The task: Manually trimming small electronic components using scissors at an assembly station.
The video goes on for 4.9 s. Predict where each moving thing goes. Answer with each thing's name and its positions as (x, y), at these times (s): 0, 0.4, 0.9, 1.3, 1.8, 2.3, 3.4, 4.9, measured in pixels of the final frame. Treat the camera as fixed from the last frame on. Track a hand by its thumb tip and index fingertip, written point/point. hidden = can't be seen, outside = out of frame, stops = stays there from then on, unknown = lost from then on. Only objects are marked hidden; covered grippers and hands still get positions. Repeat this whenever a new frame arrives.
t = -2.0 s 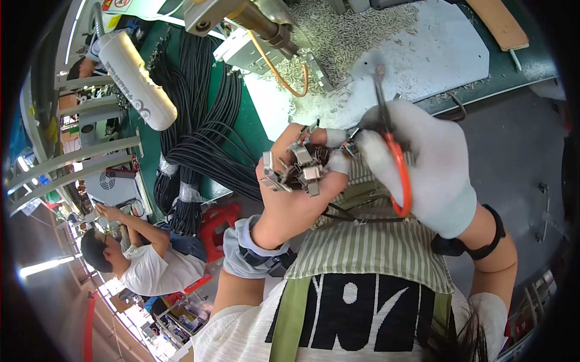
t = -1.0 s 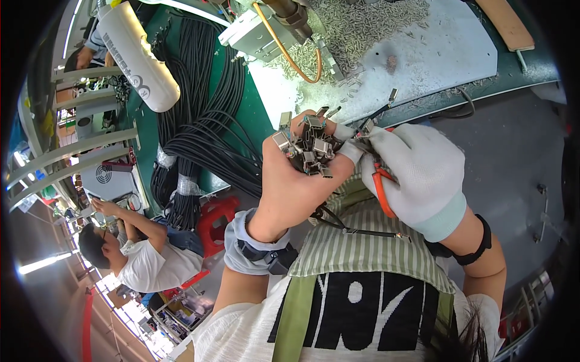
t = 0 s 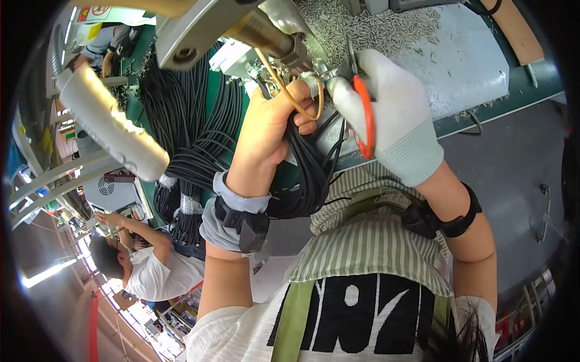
orange-handled scissors: (360, 91) (367, 78) (360, 72) (360, 72) (362, 76) (409, 95) (397, 218) (426, 195)
bundle of black cables with metal connectors: (295, 122) (301, 127) (301, 134) (303, 133) (304, 134) (280, 133) (316, 210) (336, 173)
left hand: (306, 85)/(301, 95) (316, 88)/(313, 94) (315, 89)/(311, 96) (317, 92)/(311, 92) (316, 96)/(309, 88) (284, 102)/(291, 107) (342, 243)/(346, 178) (387, 170)/(365, 152)
right hand: (345, 83)/(363, 89) (338, 84)/(357, 90) (327, 75)/(346, 85) (327, 77)/(350, 80) (325, 77)/(346, 81) (378, 104)/(384, 105) (376, 225)/(384, 207) (418, 185)/(421, 165)

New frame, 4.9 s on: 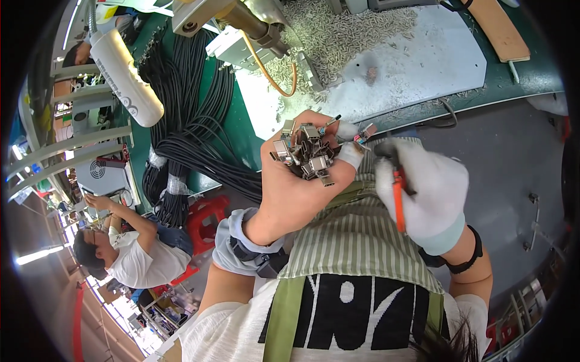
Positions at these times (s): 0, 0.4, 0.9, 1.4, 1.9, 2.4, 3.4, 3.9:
orange-handled scissors: (397, 179) (387, 193) (383, 179) (339, 64) (336, 60) (341, 65) (432, 131) (376, 154)
bundle of black cables with metal connectors: (306, 152) (315, 162) (294, 150) (261, 109) (269, 113) (276, 121) (239, 131) (278, 153)
left hand: (356, 151)/(335, 134) (362, 162)/(345, 145) (334, 154)/(322, 143) (277, 75)/(275, 78) (292, 78)/(288, 82) (295, 79)/(289, 84) (261, 123)/(270, 123) (304, 158)/(306, 132)
right hand: (389, 169)/(391, 149) (376, 192)/(380, 170) (362, 172)/(363, 169) (316, 59)/(339, 77) (311, 68)/(326, 73) (321, 77)/(332, 81) (427, 113)/(436, 105) (356, 139)/(360, 165)

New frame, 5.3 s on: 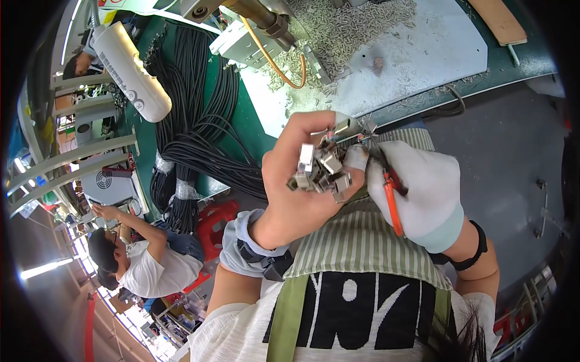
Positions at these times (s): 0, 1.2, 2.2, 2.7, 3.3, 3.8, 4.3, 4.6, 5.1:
orange-handled scissors: (388, 179) (356, 74) (341, 59) (359, 64) (400, 145) (423, 157) (398, 179) (396, 179) (392, 174)
bundle of black cables with metal connectors: (322, 167) (273, 112) (286, 117) (275, 108) (301, 157) (331, 173) (324, 154) (320, 173) (308, 136)
left hand: (353, 162)/(336, 129) (287, 80)/(288, 77) (305, 80)/(300, 77) (291, 87)/(291, 79) (343, 174)/(342, 138) (368, 182)/(370, 159) (367, 154)/(357, 135) (361, 159)/(353, 143) (347, 143)/(336, 133)
right hand: (381, 170)/(382, 153) (334, 67)/(354, 81) (317, 74)/(333, 73) (333, 61)/(345, 74) (367, 139)/(371, 150) (392, 152)/(391, 156) (395, 164)/(396, 153) (382, 174)/(381, 166) (377, 169)/(380, 161)

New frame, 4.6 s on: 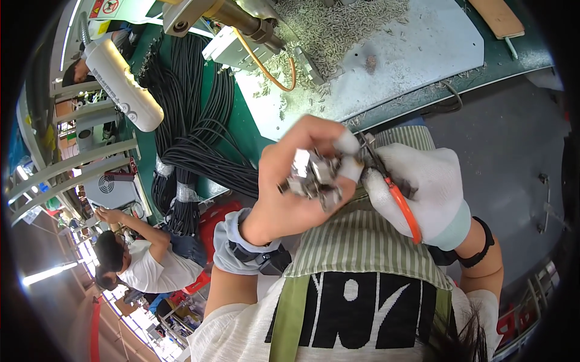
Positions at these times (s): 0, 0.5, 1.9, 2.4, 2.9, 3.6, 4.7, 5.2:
orange-handled scissors: (389, 181) (385, 176) (339, 55) (340, 55) (384, 181) (374, 188) (370, 206) (364, 199)
bundle of black cables with metal connectors: (313, 176) (302, 140) (278, 110) (279, 109) (275, 155) (283, 167) (279, 163) (278, 163)
left hand: (353, 162)/(344, 146) (340, 145)/(329, 136) (295, 74)/(292, 71) (295, 77)/(296, 76) (304, 179)/(307, 163) (313, 192)/(316, 178) (318, 151)/(314, 135) (321, 159)/(317, 146)
right hand: (374, 176)/(373, 169) (370, 171)/(373, 163) (312, 60)/(330, 72) (313, 59)/(330, 73) (358, 201)/(394, 207) (351, 199)/(368, 205) (356, 199)/(355, 225) (348, 190)/(348, 217)

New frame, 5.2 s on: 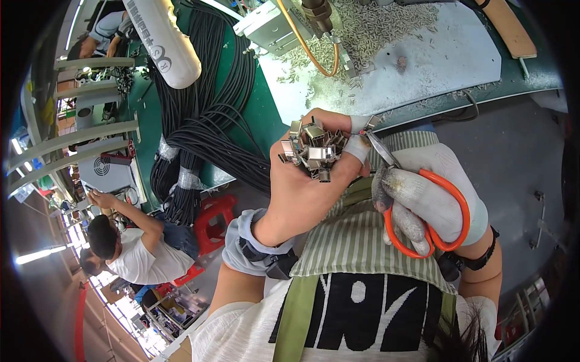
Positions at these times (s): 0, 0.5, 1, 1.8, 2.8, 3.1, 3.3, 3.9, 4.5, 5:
orange-handled scissors: (412, 190) (411, 155) (417, 169) (405, 196) (392, 190) (402, 176) (409, 95) (376, 52) (378, 54) (456, 106)
bundle of black cables with metal connectors: (314, 148) (334, 161) (337, 171) (324, 168) (321, 151) (303, 132) (286, 102) (311, 103) (315, 110) (265, 110)
left hand: (363, 147)/(360, 132) (369, 172)/(364, 134) (365, 190)/(364, 134) (365, 171)/(356, 155) (368, 163)/(354, 142) (342, 143)/(336, 129) (312, 80)/(314, 81) (333, 65)/(326, 66) (326, 70)/(323, 72) (305, 107)/(309, 108)
right hand: (399, 180)/(392, 210) (408, 138)/(407, 128) (397, 160)/(400, 174) (396, 187)/(398, 168) (383, 181)/(385, 168) (375, 174)/(388, 175) (386, 80)/(402, 102) (352, 57)/(368, 64) (352, 56)/(365, 61) (431, 100)/(440, 105)

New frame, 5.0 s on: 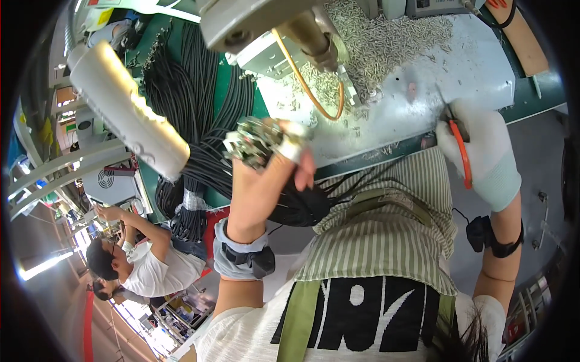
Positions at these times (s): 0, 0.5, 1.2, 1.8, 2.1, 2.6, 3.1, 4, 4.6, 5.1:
orange-handled scissors: (456, 134) (422, 202) (386, 237) (405, 188) (376, 95) (365, 92) (367, 93) (388, 196) (407, 203) (379, 228)
bundle of black cables with metal connectors: (258, 147) (330, 216) (306, 204) (275, 144) (293, 135) (292, 145) (295, 153) (328, 206) (313, 213) (314, 225)
left hand: (299, 141)/(303, 141) (366, 224)/(365, 196) (350, 205)/(334, 189) (313, 149)/(306, 147) (316, 102)/(315, 99) (313, 105)/(310, 110) (316, 106)/(314, 112) (350, 220)/(352, 201) (347, 208)/(339, 184) (346, 209)/(331, 193)
right hand: (429, 128)/(439, 131) (393, 203)/(404, 214) (371, 232)/(372, 224) (388, 179)/(401, 184) (353, 90)/(372, 107) (339, 100)/(360, 105) (336, 105)/(351, 106) (381, 195)/(381, 183) (382, 211)/(378, 213) (370, 219)/(374, 212)

